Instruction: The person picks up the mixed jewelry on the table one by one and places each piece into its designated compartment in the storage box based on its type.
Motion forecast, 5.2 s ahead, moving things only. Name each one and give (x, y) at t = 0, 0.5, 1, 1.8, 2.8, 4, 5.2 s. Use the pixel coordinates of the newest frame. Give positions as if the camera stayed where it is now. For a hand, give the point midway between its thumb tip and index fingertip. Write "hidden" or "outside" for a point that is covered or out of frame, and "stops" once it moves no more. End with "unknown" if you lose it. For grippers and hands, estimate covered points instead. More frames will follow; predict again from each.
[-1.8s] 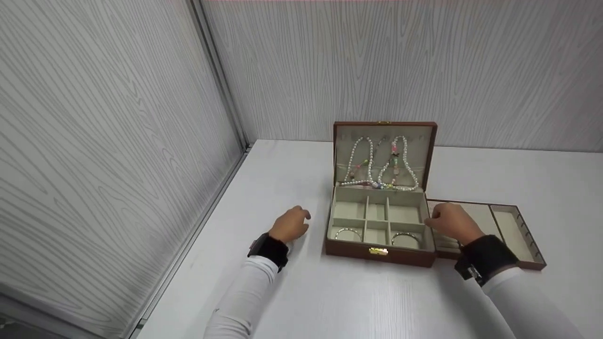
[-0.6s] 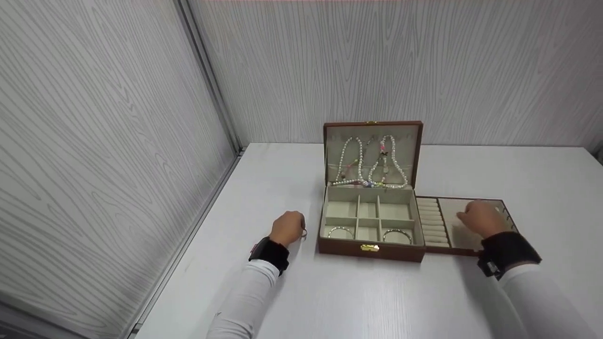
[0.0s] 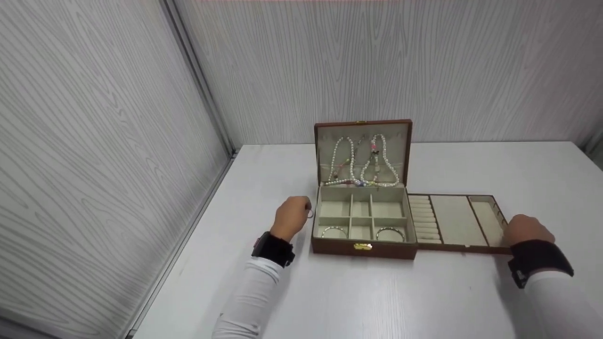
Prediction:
small ring: (310, 214) hidden hidden hidden (426, 238) hidden hidden
silver bangle with bead charms: hidden (269, 251) (269, 251) (269, 251) (269, 251) (277, 252) (364, 213)
left hand: (306, 205) (394, 215) (424, 227) (426, 226) (274, 219) (264, 236) (349, 200)
right hand: (507, 233) (507, 233) (507, 233) (504, 233) (489, 222) (409, 219) (376, 211)

